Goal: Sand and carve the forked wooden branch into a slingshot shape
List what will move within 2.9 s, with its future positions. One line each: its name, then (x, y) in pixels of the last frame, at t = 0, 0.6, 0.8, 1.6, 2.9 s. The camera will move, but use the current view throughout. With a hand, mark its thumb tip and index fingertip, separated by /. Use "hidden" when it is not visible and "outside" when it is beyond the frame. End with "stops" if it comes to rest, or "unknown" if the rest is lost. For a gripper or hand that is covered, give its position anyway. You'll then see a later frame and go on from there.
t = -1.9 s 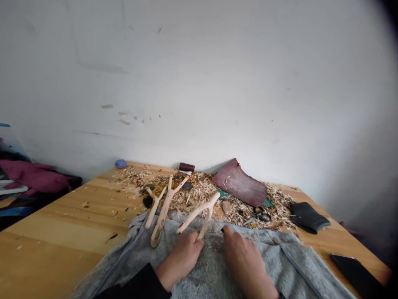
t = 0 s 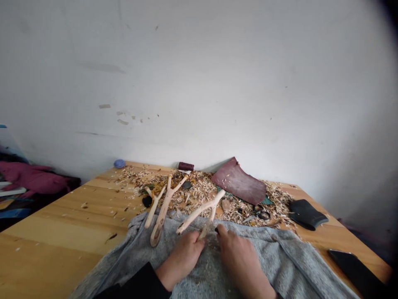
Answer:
pale forked wooden branch: (209, 208) (222, 209) (225, 209) (226, 207) (222, 206)
carving knife with black handle: (217, 231) (218, 231) (218, 231) (227, 226) (219, 234)
left hand: (202, 240)/(200, 250) (213, 241)/(213, 248) (214, 244)/(215, 250) (217, 245)/(215, 254) (213, 243)/(213, 248)
right hand: (228, 238)/(221, 233) (220, 231)/(218, 227) (222, 234)/(218, 231) (227, 231)/(223, 231) (226, 237)/(219, 237)

